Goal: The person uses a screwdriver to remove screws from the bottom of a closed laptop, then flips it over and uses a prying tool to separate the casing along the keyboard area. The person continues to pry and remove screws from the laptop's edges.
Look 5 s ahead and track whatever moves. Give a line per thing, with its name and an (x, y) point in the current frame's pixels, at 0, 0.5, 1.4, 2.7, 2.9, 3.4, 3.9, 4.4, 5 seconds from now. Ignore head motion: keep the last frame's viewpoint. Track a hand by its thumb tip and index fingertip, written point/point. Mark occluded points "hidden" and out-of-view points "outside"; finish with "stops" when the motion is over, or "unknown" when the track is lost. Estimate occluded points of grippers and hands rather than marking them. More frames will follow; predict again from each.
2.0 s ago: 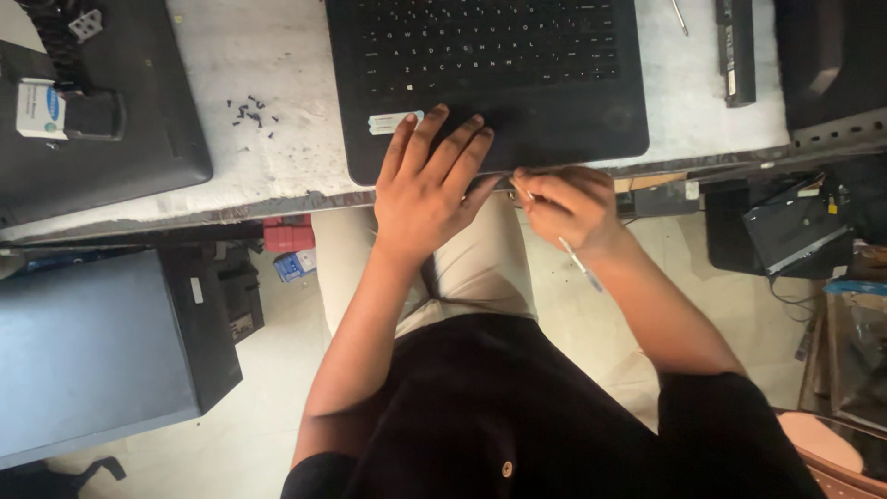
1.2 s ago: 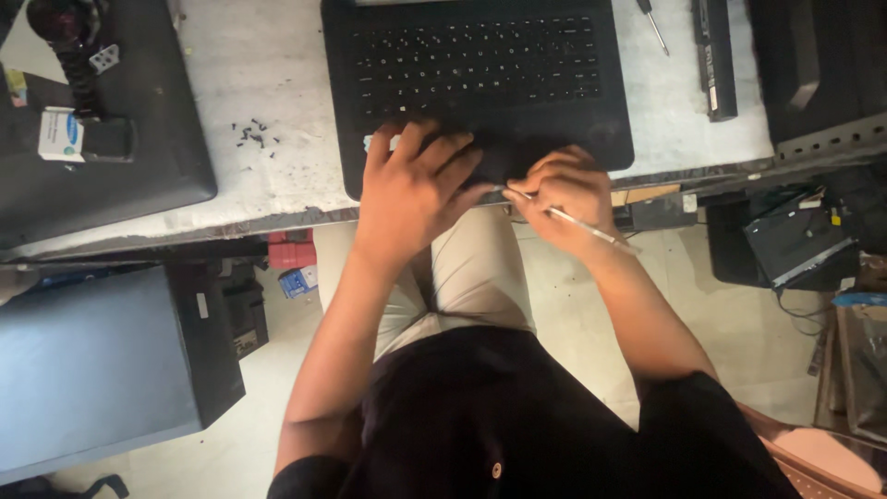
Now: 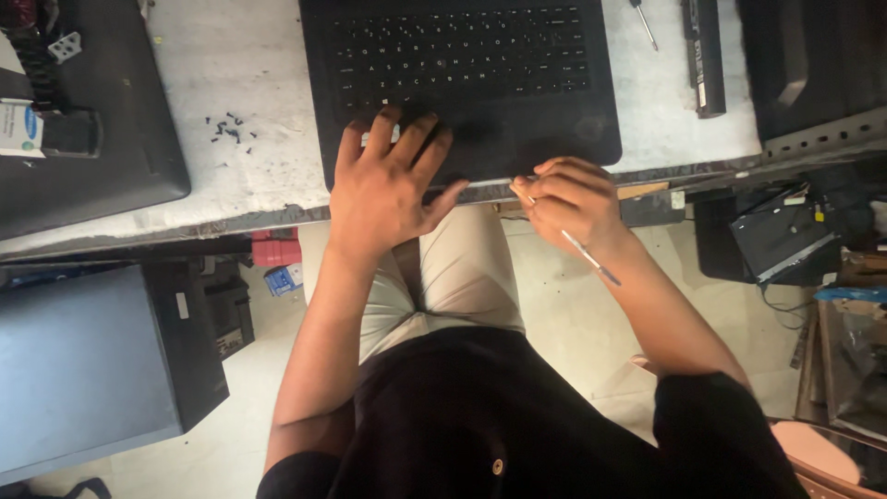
thin metal prying tool: (568, 236) (587, 231) (645, 226) (630, 212) (652, 170) (649, 208) (637, 207) (717, 170) (610, 197)
open black laptop: (460, 61) (464, 61) (474, 59) (494, 30) (491, 35) (491, 28) (480, 29) (482, 28) (451, 35)
left hand: (461, 180)/(442, 132) (459, 187)/(442, 139) (463, 191)/(446, 144) (528, 163)/(515, 110) (524, 162)/(512, 113) (530, 164)/(532, 119) (582, 163)/(644, 114) (576, 170)/(627, 118) (353, 185)/(297, 144)
right hand: (511, 180)/(536, 204) (534, 183)/(561, 203) (586, 181)/(618, 204) (596, 149)/(615, 175) (600, 151)/(628, 157) (604, 150)/(617, 168) (605, 161)/(621, 176) (670, 125)/(694, 142) (550, 176)/(561, 178)

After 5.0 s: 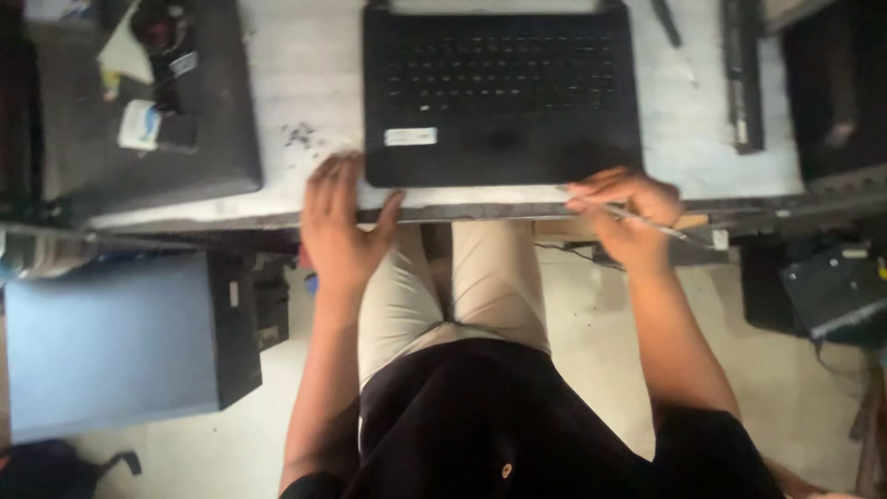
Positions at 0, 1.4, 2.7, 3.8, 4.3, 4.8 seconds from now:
thin metal prying tool: (638, 219) (482, 173) (458, 189) (455, 227) (443, 251) (456, 240)
open black laptop: (499, 67) (475, 67) stops
left hand: (401, 191)/(358, 151) (387, 188)/(340, 150) (382, 183)/(339, 153) (368, 182)/(340, 153) stops
right hand: (581, 196)/(592, 198) (439, 182)/(443, 182) (413, 186)/(429, 187) (417, 195)/(426, 202) (413, 203)/(426, 212) (403, 207)/(415, 207)

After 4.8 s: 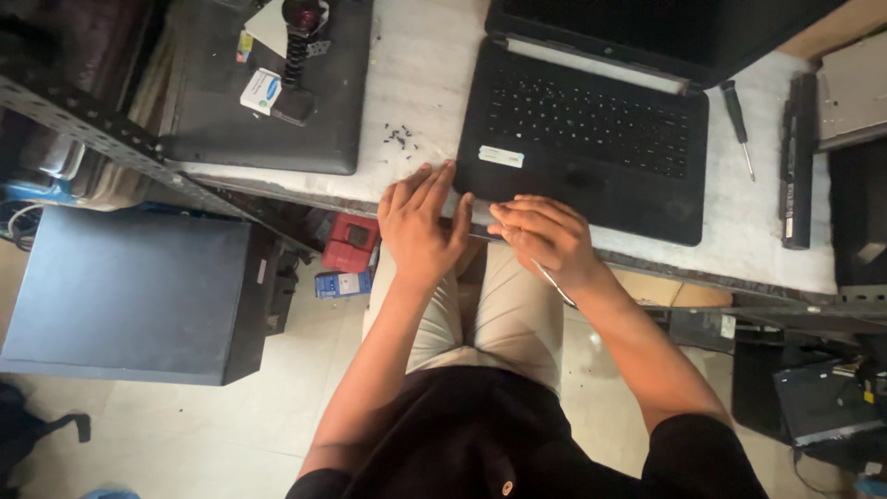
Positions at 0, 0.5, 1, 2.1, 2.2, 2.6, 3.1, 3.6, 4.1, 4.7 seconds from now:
thin metal prying tool: (541, 268) (541, 229) (514, 220) (458, 270) (457, 270) (533, 203) (520, 80) (462, 83) (458, 88) (462, 79)
open black laptop: (589, 116) (584, 117) (583, 118) (572, 117) (572, 116) (579, 107) (578, 101) (561, 87) stops
left hand: (465, 194)/(449, 162) (456, 196)/(447, 162) (447, 204)/(445, 165) (450, 210)/(436, 167) (449, 207)/(435, 167) (463, 193)/(444, 162) (464, 185)/(444, 163) (457, 175)/(447, 166) stops
right hand: (494, 226)/(510, 228) (496, 211)/(503, 210) (482, 208)/(477, 205) (447, 224)/(459, 238) (446, 220)/(459, 236) (486, 177)/(498, 184) (486, 123)/(492, 92) (450, 126)/(452, 115) (455, 128)/(454, 113) (455, 120)/(460, 102)

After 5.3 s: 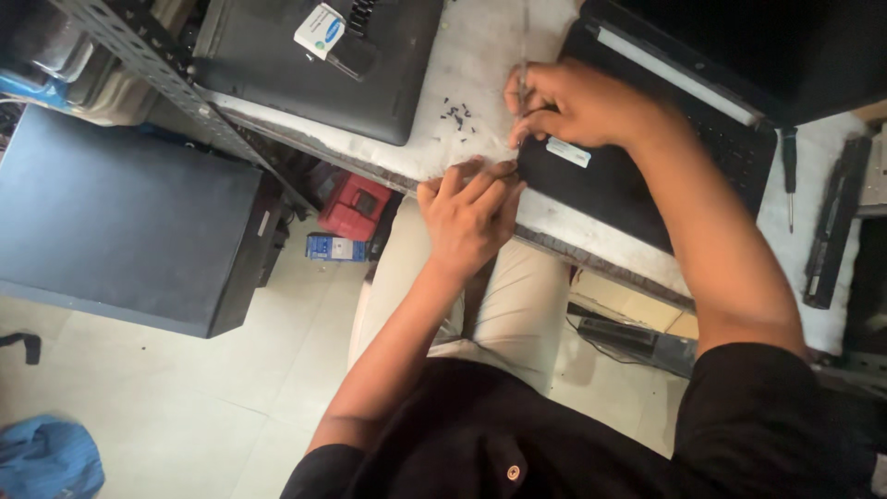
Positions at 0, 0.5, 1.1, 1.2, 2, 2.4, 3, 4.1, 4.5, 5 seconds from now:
thin metal prying tool: (523, 83) (576, 107) (524, 90) (518, 85) (570, 84) (577, 56) (588, 74) outside (789, 88) (839, 238)
right hand: (522, 124)/(517, 108) (536, 137)/(549, 125) (518, 130)/(524, 111) (512, 129)/(513, 111) (537, 122)/(547, 115) (547, 99)/(560, 88) (547, 104)/(561, 99) (580, 27)/(582, 9) (723, 117)/(718, 117) (807, 252)/(795, 250)

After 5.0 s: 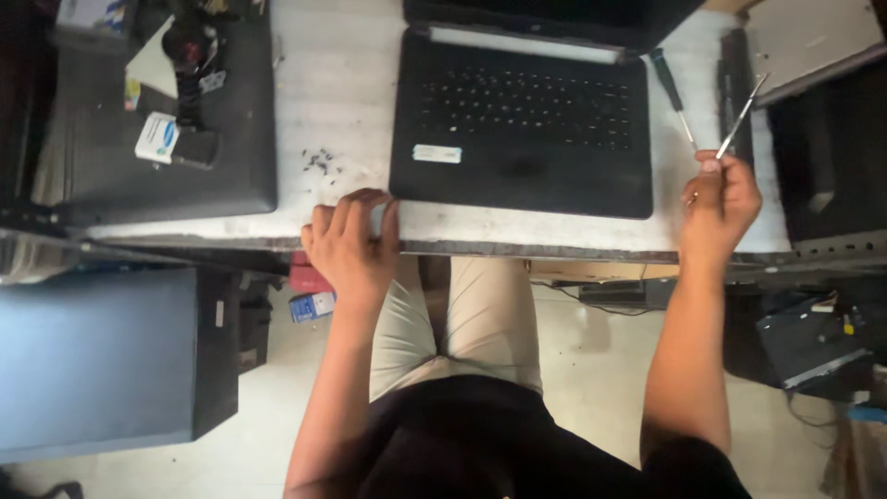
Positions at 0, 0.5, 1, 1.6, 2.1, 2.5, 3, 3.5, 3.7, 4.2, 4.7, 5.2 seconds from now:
thin metal prying tool: (730, 134) (774, 170) (754, 176) (742, 184) (703, 214) (719, 232) (654, 295) (668, 297) (703, 277) (712, 219) (704, 226) (735, 234)
open black laptop: (527, 97) (527, 97) (523, 106) (513, 108) stops
left hand: (393, 202)/(381, 197) (533, 213)/(528, 203) (642, 233)/(690, 181) (613, 230)/(665, 189) (608, 227)/(660, 193) (607, 225)/(663, 191) (606, 229)/(664, 191) (610, 228)/(664, 195) (611, 226)/(663, 194) (611, 229)/(664, 197) (609, 228)/(667, 182) (609, 228)/(669, 175)
right hand: (706, 159)/(697, 161) (741, 172)/(733, 162) (715, 182)/(717, 175) (698, 191)/(703, 190) (668, 214)/(679, 217) (676, 219)/(685, 223) (635, 249)/(654, 259) (647, 247)/(661, 260) (672, 239)/(675, 246) (687, 226)/(689, 220) (682, 225)/(687, 219) (688, 226)/(712, 229)

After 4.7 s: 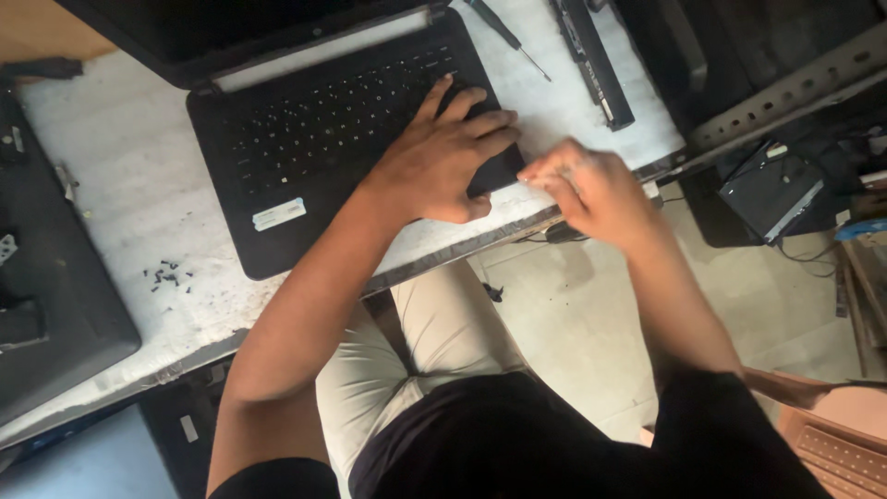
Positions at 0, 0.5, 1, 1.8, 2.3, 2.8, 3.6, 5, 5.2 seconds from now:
thin metal prying tool: (565, 169) (605, 160) (600, 187) (595, 117) (593, 116) (597, 137) (564, 89) (577, 113) (568, 116)
left hand: (478, 209)/(513, 137) (479, 208)/(513, 128) (483, 202)/(514, 128) (502, 197)/(528, 145) (501, 195)/(517, 132) (502, 195)/(519, 134) (499, 201)/(520, 142) (496, 202)/(519, 138) (498, 202)/(514, 119)
right hand: (546, 176)/(545, 170) (557, 170)/(581, 163) (551, 179)/(569, 181) (554, 142)/(581, 112) (559, 128)/(572, 115) (553, 143)/(587, 131) (535, 122)/(547, 97) (548, 120)/(569, 107) (542, 121)/(562, 110)

